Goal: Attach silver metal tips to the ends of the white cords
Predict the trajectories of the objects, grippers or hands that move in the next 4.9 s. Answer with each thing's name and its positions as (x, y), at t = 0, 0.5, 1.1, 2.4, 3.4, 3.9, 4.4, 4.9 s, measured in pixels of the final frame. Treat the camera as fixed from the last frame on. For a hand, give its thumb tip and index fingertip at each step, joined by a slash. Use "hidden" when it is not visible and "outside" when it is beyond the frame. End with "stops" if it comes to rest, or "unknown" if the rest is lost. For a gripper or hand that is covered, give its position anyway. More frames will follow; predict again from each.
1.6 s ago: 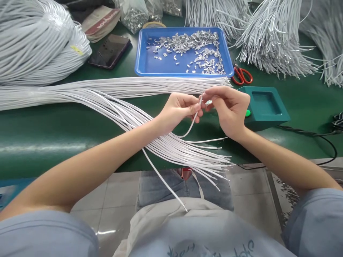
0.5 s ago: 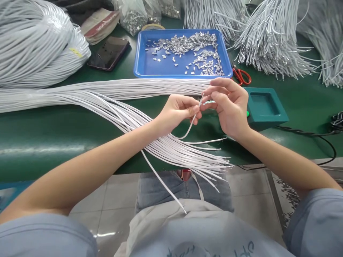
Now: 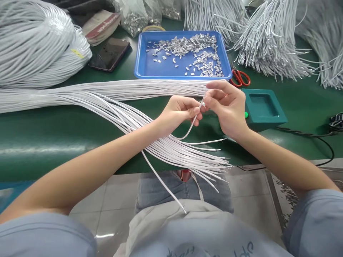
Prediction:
left hand: (210, 110)/(205, 113) (209, 108)/(204, 111) (209, 109)/(202, 112) (208, 110)/(203, 113) (214, 113)/(202, 120) (199, 105)/(198, 110) (202, 107)/(199, 113) (202, 108)/(200, 111)
right hand: (202, 97)/(204, 88) (207, 91)/(200, 95) (199, 98)/(202, 107) (202, 97)/(202, 103) (207, 103)/(205, 112) (203, 104)/(204, 111) (204, 101)/(197, 105) (199, 104)/(205, 110)

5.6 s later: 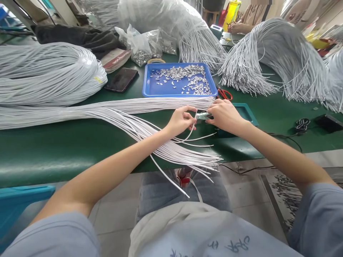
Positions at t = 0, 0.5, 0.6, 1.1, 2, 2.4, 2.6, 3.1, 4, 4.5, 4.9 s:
white cord: (189, 136) (191, 136) (190, 135) (190, 138) (195, 144) hidden hidden hidden hidden hidden hidden
white cord: hidden hidden hidden hidden hidden hidden hidden (178, 97) (187, 136) stops
left hand: (198, 120)/(198, 113) (198, 121)/(197, 115) (198, 121)/(197, 115) (197, 123)/(196, 116) (199, 147)/(192, 150) (170, 109)/(172, 111) (167, 108)/(169, 111) (171, 101)/(171, 102) (202, 119)/(197, 119) stops
right hand: (208, 120)/(210, 118) (208, 119)/(211, 119) (208, 119)/(211, 119) (213, 108)/(211, 107) (190, 127)/(184, 132) (188, 144)/(183, 145) (189, 144)/(183, 145) (188, 144)/(182, 146) (196, 114)/(194, 104) (195, 117)/(195, 110) (196, 117)/(197, 110)

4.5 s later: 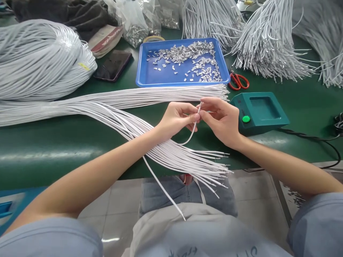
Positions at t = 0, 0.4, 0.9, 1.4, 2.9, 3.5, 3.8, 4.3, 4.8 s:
left hand: (208, 119)/(201, 118) (208, 120)/(201, 118) (211, 123)/(202, 119) (213, 125)/(205, 122) (212, 120)/(202, 120) (215, 124)/(201, 124) (215, 124)/(202, 124) (213, 120)/(200, 123) (213, 121)/(201, 122)
right hand: (199, 114)/(199, 104) (200, 114)/(202, 105) (201, 111)/(206, 101) (203, 113)/(207, 101) (208, 105)/(206, 99) (203, 109)/(202, 100) (208, 107)/(205, 100) (211, 108)/(199, 106) (205, 105)/(201, 106)

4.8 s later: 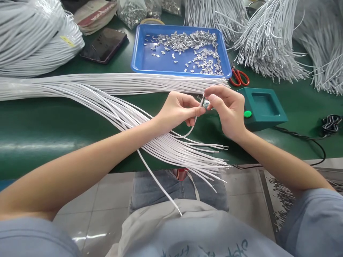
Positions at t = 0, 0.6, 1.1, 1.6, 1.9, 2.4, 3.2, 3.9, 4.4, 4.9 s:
left hand: (216, 111)/(202, 114) (214, 107)/(203, 113) (212, 105)/(202, 112) (214, 107)/(202, 115) (214, 108)/(203, 115) (215, 106)/(203, 112) (217, 110)/(204, 116) stops
right hand: (207, 95)/(203, 96) (208, 93)/(205, 96) (211, 92)/(200, 93) (202, 101)/(200, 91) (202, 101)/(198, 91) (209, 95)/(203, 96) (204, 100)/(207, 108) (209, 97)/(205, 103) (208, 102)/(205, 108) (203, 105)/(204, 108)

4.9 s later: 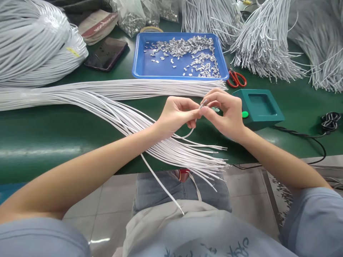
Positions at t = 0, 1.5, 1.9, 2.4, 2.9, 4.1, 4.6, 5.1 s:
white cord: (190, 133) (186, 129) (192, 132) (191, 131) (193, 131) (191, 132) (202, 141) (200, 147)
left hand: (215, 112)/(202, 115) (206, 107)/(203, 113) (207, 109)/(204, 115) (199, 110)/(206, 96) (201, 114)/(202, 105) (200, 111)/(200, 102) (200, 141)/(195, 146) (167, 94)/(168, 96)
right hand: (201, 108)/(202, 111) (205, 99)/(198, 102) (206, 101)/(205, 108) (216, 108)/(217, 103) (217, 111)/(220, 111) (232, 87)/(224, 79) (198, 114)/(187, 120) (192, 125)/(184, 130)

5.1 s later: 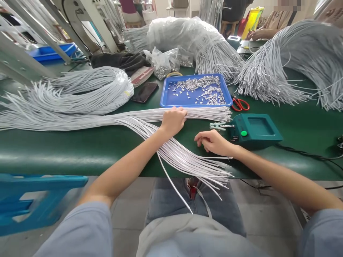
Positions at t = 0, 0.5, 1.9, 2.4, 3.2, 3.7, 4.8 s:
white cord: hidden (189, 107) (201, 145) stops
left hand: (183, 116)/(184, 118) (183, 109)/(183, 112) (212, 129)/(209, 131) (214, 133)/(209, 133) (211, 127)/(209, 130) (212, 127)/(211, 131) (214, 130)/(211, 134)
right hand: (202, 140)/(196, 143) (201, 139)/(193, 144) (207, 124)/(205, 121) (208, 123)/(209, 117) (209, 121)/(206, 115) (210, 122)/(204, 118) (208, 121)/(208, 116)

